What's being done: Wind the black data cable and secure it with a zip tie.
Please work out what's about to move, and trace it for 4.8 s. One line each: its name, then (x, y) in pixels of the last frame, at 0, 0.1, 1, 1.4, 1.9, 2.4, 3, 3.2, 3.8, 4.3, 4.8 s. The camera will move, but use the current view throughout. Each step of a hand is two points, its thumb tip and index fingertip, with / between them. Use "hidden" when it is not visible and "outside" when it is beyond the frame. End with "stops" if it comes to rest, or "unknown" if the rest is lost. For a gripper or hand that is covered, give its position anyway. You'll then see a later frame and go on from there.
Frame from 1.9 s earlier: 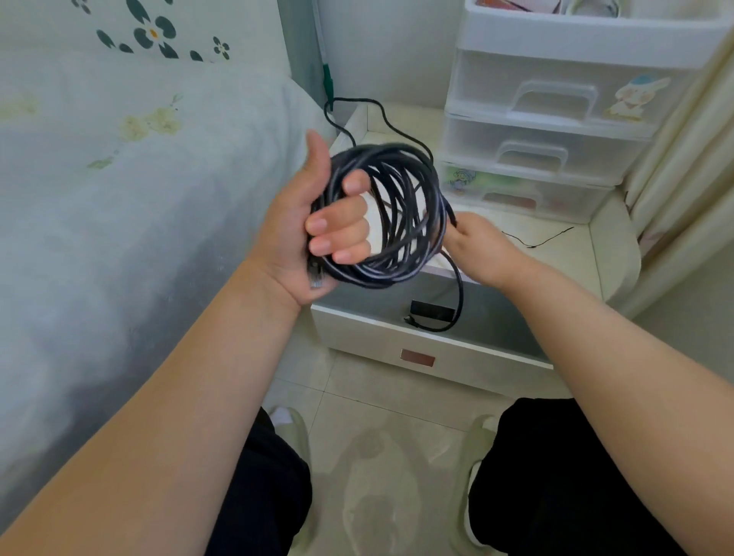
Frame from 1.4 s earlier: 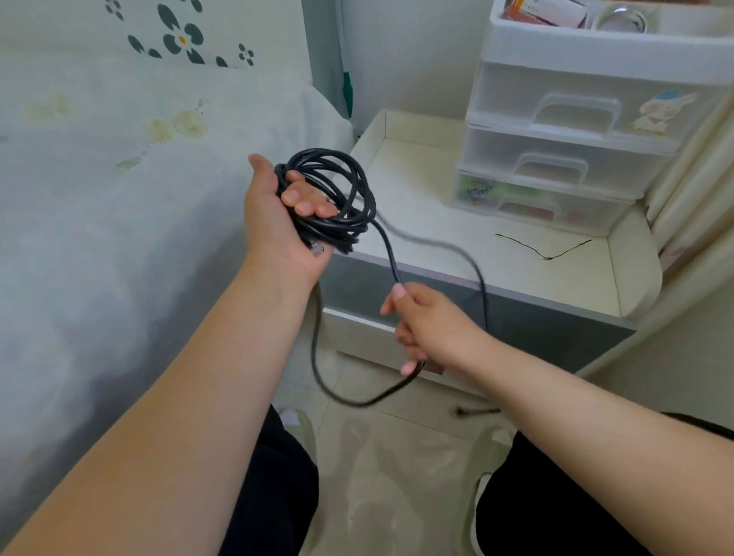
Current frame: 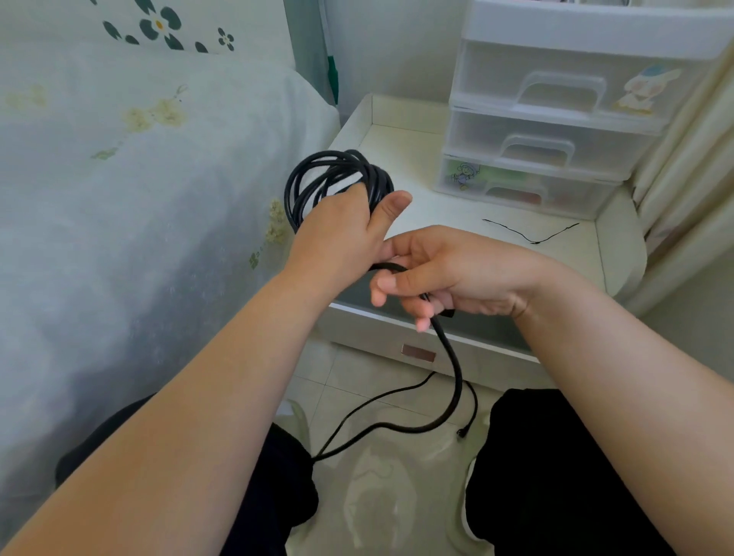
black data cable: (339, 189) (336, 196) (401, 270) (384, 236) (350, 206) (317, 207) (340, 217) (368, 244) (401, 280) (423, 270) (362, 226)
left hand: (410, 186)/(373, 219) (404, 181)/(375, 232) (433, 223)/(410, 262) (381, 164)/(368, 214) (315, 150)/(318, 178) (299, 148)/(308, 188) (394, 190)/(370, 248) (410, 199)/(397, 275) (442, 267)/(405, 293) (435, 207)/(424, 265) (296, 149)/(344, 190)
right hand: (376, 287)/(351, 277) (383, 263)/(367, 257) (409, 192)/(431, 218) (449, 169)/(450, 186) (384, 271)/(377, 254) (356, 307)/(354, 317) (387, 257)/(383, 263) (394, 250)/(401, 252) (408, 226)/(426, 231) (453, 162)/(462, 230) (396, 257)/(386, 275)

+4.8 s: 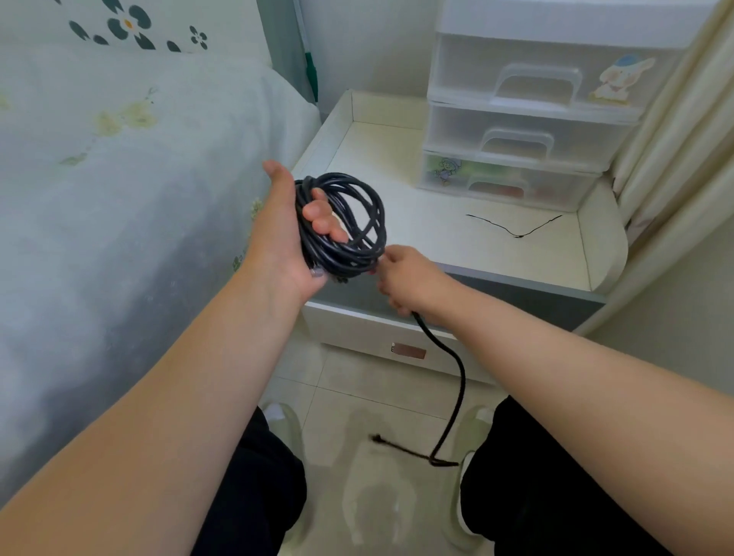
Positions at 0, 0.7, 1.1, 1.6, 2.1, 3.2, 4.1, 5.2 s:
black data cable: (341, 226) (296, 202) (313, 186) (342, 234) (383, 282) (352, 199) (277, 199) (374, 289)
left hand: (268, 149)/(319, 190) (284, 144)/(321, 193) (369, 161)/(359, 205) (390, 185)/(381, 259) (432, 278)/(403, 290) (282, 125)/(330, 158) (263, 128)/(301, 188) (385, 231)/(408, 270)
right hand: (378, 256)/(369, 275) (336, 297)/(327, 305) (361, 283)/(365, 300) (362, 279)/(396, 270) (396, 244)/(418, 233) (388, 211)/(377, 220) (370, 307)/(348, 297) (368, 250)/(375, 282)

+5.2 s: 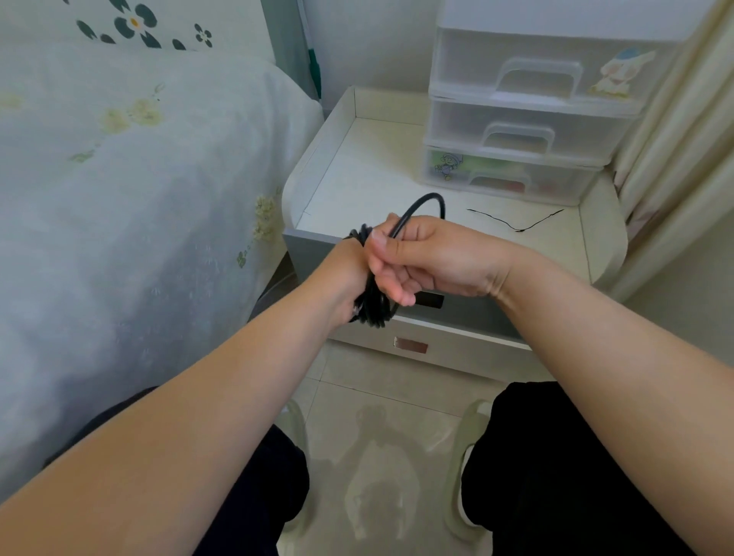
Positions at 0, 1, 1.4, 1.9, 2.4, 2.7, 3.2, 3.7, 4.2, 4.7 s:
black data cable: (374, 281) (388, 270) (382, 245) (404, 240) (406, 243) (413, 247) (413, 251) (373, 211) (356, 179) (378, 183)
thin black twist tie: (517, 229) (517, 229) (517, 229) (517, 229) (517, 229) (517, 229) (516, 229) (484, 154) (423, 200) (399, 176)
left hand: (386, 224)/(408, 263) (404, 230)/(392, 247) (383, 210)/(372, 227) (413, 227)/(399, 238) (408, 193)/(398, 230) (417, 193)/(409, 221) (418, 204)/(401, 227) (366, 161)/(350, 197) (365, 147)/(340, 163) (391, 168)/(366, 174)
right hand: (368, 242)/(375, 273) (384, 200)/(364, 214) (404, 255)/(367, 228) (404, 212)/(410, 219) (405, 209)/(412, 215) (397, 225)/(401, 209) (506, 236)/(524, 230) (481, 149)/(481, 156) (416, 198)/(433, 194) (393, 182)/(401, 182)

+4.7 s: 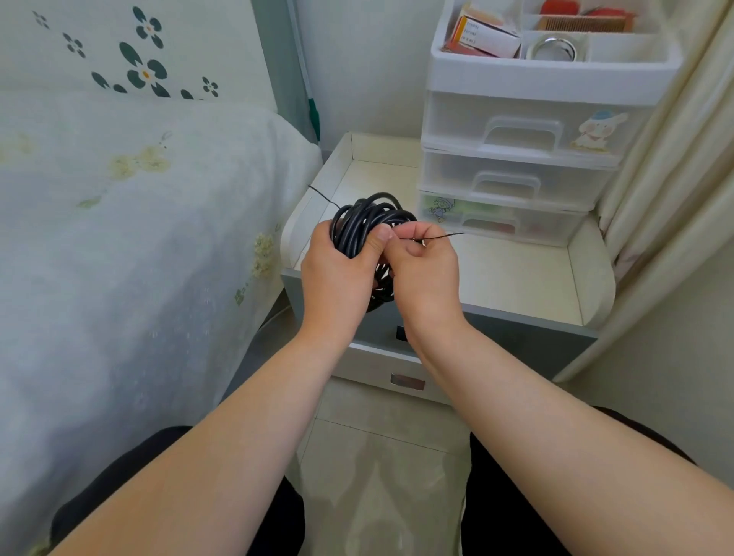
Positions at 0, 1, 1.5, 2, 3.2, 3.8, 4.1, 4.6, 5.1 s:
black data cable: (373, 235) (376, 270) (385, 317) (385, 309) (342, 270) (356, 305) (353, 330) (359, 340) (347, 375)
thin black twist tie: (392, 236) (389, 238) (393, 266) (404, 256) (391, 261) (379, 268) (387, 291) (387, 294) (372, 320)
left hand: (385, 222)/(362, 227) (381, 241)/(371, 251) (411, 313)/(405, 293) (409, 292)/(393, 284) (369, 280)/(365, 266) (379, 291)/(359, 279) (383, 321)/(368, 305) (396, 331)/(381, 318) (373, 364)/(373, 348)
right hand: (387, 235)/(395, 235) (392, 234)/(398, 229) (398, 312)/(379, 259) (397, 272)/(388, 249) (403, 255)/(391, 238) (397, 264)/(374, 228) (406, 269)/(386, 245) (396, 277)/(378, 252) (382, 311)/(382, 310)

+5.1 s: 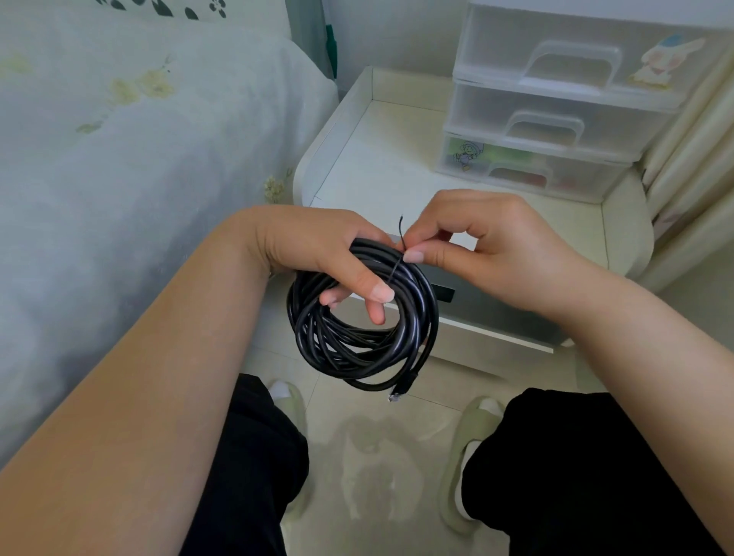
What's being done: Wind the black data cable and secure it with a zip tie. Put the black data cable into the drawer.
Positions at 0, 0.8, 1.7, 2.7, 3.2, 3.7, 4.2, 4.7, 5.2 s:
black data cable: (364, 315) (410, 243) (419, 259) (387, 291) (408, 272) (414, 262) (428, 257) (438, 174) (423, 113)
thin black twist tie: (403, 245) (426, 231) (435, 228) (414, 237) (418, 218) (416, 208) (431, 190) (397, 122) (360, 92)
translucent plastic drawer with rabbit sticker: (578, 53) (578, 53) (578, 53) (578, 53) (578, 53) (578, 53) (578, 53) (578, 53) (590, 64)
left hand: (393, 304)/(392, 289) (405, 240)/(389, 229) (420, 251)/(400, 229) (426, 281)/(412, 272) (413, 243)/(394, 239) (441, 244)/(421, 236) (462, 242)/(453, 234) (445, 141)/(424, 158) (388, 80)/(409, 104)
right hand: (406, 248)/(405, 248) (435, 213)/(431, 194) (437, 225)/(459, 252) (425, 227)/(419, 229) (431, 223)/(416, 217) (421, 202)/(413, 202) (428, 205)/(415, 204) (562, 2)/(557, 42) (543, 90)/(541, 78)

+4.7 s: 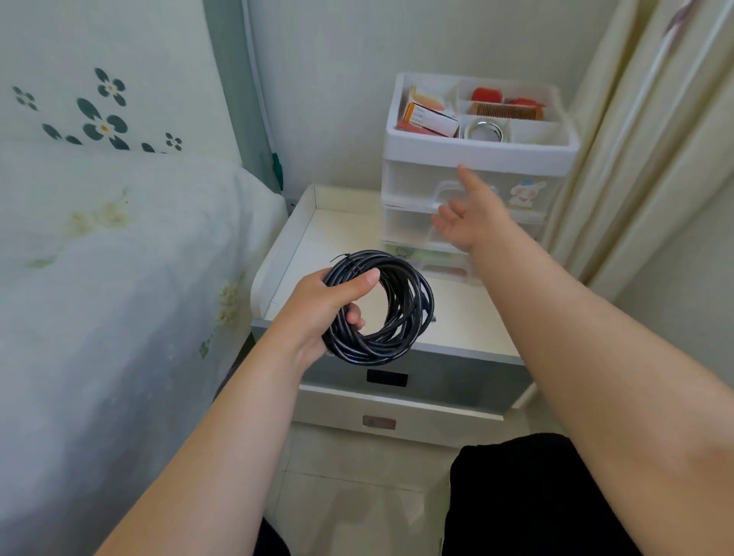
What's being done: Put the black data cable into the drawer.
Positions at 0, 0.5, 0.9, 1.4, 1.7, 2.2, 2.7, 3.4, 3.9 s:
black data cable: (378, 307) (362, 267) (362, 264) (370, 300) (436, 176) (455, 169) (445, 178) stops
thin black twist tie: (342, 259) (311, 241) hidden hidden hidden hidden hidden hidden hidden
translucent plastic drawer with rabbit sticker: (468, 189) (473, 211) (468, 218) (468, 218) (468, 218) (468, 218) (468, 218) (463, 214) (471, 194)
left hand: (381, 273)/(366, 281) (332, 234)/(350, 246) (332, 235)/(351, 238) (356, 254)/(362, 273) (319, 232)/(383, 263) (349, 255)/(382, 273) (353, 260)/(374, 272) stops
right hand: (449, 167)/(452, 184) (447, 222)/(445, 213) (394, 301)/(436, 206) (390, 305)/(361, 257) (467, 171)/(458, 104) (441, 193)/(466, 125) (440, 212)/(462, 145) (453, 214)/(466, 182) (460, 186)/(466, 182)

